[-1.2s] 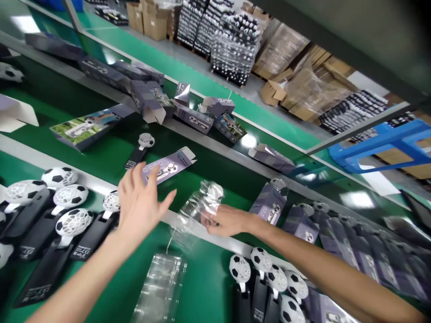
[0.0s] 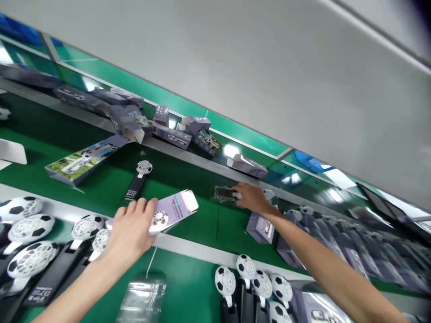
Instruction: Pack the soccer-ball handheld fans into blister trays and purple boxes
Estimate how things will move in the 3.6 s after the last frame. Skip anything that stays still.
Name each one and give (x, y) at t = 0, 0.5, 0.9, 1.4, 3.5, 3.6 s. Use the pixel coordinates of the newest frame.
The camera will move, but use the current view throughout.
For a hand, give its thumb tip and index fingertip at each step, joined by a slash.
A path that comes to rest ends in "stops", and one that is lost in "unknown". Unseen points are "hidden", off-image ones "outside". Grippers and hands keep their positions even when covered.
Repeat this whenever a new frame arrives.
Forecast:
purple fan box: (165, 213) (225, 217) (226, 226) stops
soccer-ball handheld fan: (229, 194) (239, 203) (241, 205) hidden hidden hidden
clear blister tray: (227, 194) (239, 203) (242, 204) hidden hidden hidden
clear blister tray: hidden hidden (139, 305) (156, 197) hidden hidden
left hand: (148, 225)/(155, 200) (233, 224)/(225, 201) (146, 299)/(134, 273) (138, 271)/(130, 245) (134, 312)/(132, 322) outside
right hand: (234, 201)/(228, 191) (247, 197)/(237, 194) unknown

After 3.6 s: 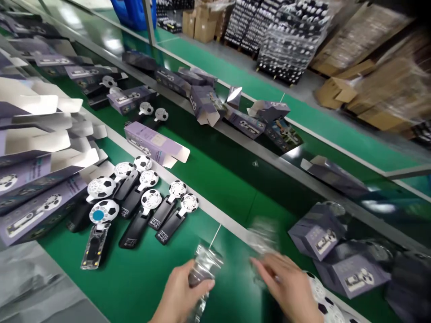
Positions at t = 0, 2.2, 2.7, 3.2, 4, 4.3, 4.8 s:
soccer-ball fan with blue centre: (98, 233) (98, 233) (129, 250) hidden hidden hidden hidden
soccer-ball handheld fan: hidden hidden hidden (191, 216) (268, 216) (296, 193) (278, 176)
clear blister tray: hidden hidden (238, 235) (196, 216) (263, 213) (293, 190) (279, 175)
purple fan box: (133, 99) (133, 99) (133, 99) (133, 99) (182, 122) (206, 147) (250, 191)
left hand: (210, 279)/(204, 280) (183, 267)/(177, 265) (123, 257)/(128, 238) (172, 242)/(178, 237) (185, 132)/(176, 118) (187, 159)/(186, 135) (225, 243)/(222, 212)

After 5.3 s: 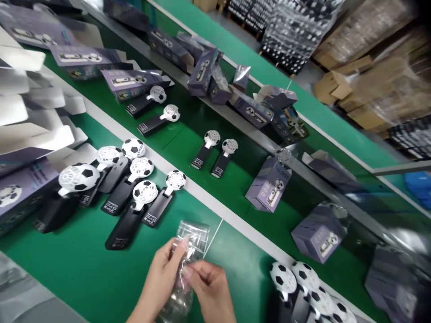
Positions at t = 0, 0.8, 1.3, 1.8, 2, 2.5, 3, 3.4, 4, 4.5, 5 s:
purple fan box: (27, 188) (8, 195) (134, 213) (191, 221) (219, 203) (275, 198) (339, 246) stops
soccer-ball handheld fan: (224, 157) (224, 157) (224, 157) (261, 187) (272, 179) (342, 196) (330, 196) (330, 196) hidden hidden hidden
clear blister tray: (187, 256) (232, 200) (251, 178) (255, 186) (268, 179) (341, 196) (331, 194) (331, 194) hidden hidden hidden
soccer-ball handheld fan: (205, 150) (205, 150) (205, 150) (205, 150) (205, 150) (205, 150) (205, 150) (205, 150) (205, 150) (205, 150) (346, 207)
clear blister tray: hidden hidden hidden hidden hidden hidden (218, 276) (226, 286) (338, 222) (280, 217) (292, 194)
purple fan box: (133, 83) (133, 83) (133, 83) (133, 83) (133, 83) (133, 83) (133, 83) (133, 83) (133, 83) (133, 83) (226, 150)
clear blister tray: hidden hidden hidden hidden hidden hidden hidden hidden (214, 280) (229, 267) (229, 267)
left hand: (188, 241)/(184, 260) outside unknown

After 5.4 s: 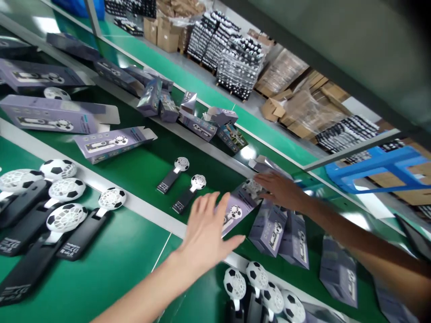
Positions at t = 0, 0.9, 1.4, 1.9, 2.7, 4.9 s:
purple fan box: (232, 212) (257, 232) (257, 232) (257, 232) (257, 232) hidden
purple fan box: (114, 143) (114, 143) (190, 205) (219, 190) (219, 190) hidden
soccer-ball handheld fan: (189, 193) (189, 193) (239, 181) (234, 174) (234, 174) hidden
clear blister tray: (187, 244) (211, 202) (236, 181) (235, 174) (235, 174) hidden
left hand: (228, 233)/(216, 198) (147, 178)/(132, 155) (179, 217)/(179, 193) (296, 322)/(286, 296) outside (182, 169)/(180, 172)
right hand: (257, 194)/(249, 191) (218, 202)/(202, 198) (246, 193)/(240, 181) outside outside unknown

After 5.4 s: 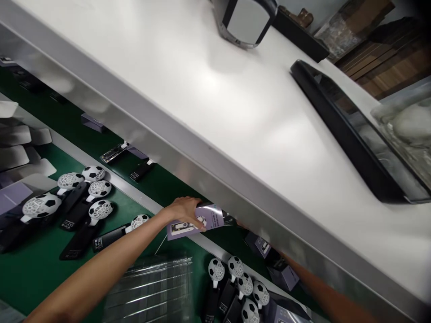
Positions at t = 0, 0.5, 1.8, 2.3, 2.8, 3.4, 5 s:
stack of clear blister trays: (152, 292) (148, 302) (121, 304) stops
purple fan box: (199, 210) (217, 210) hidden hidden hidden hidden hidden
purple fan box: hidden outside hidden (160, 239) (240, 233) (240, 233) hidden
soccer-ball handheld fan: (141, 170) (141, 170) (155, 183) hidden hidden hidden hidden

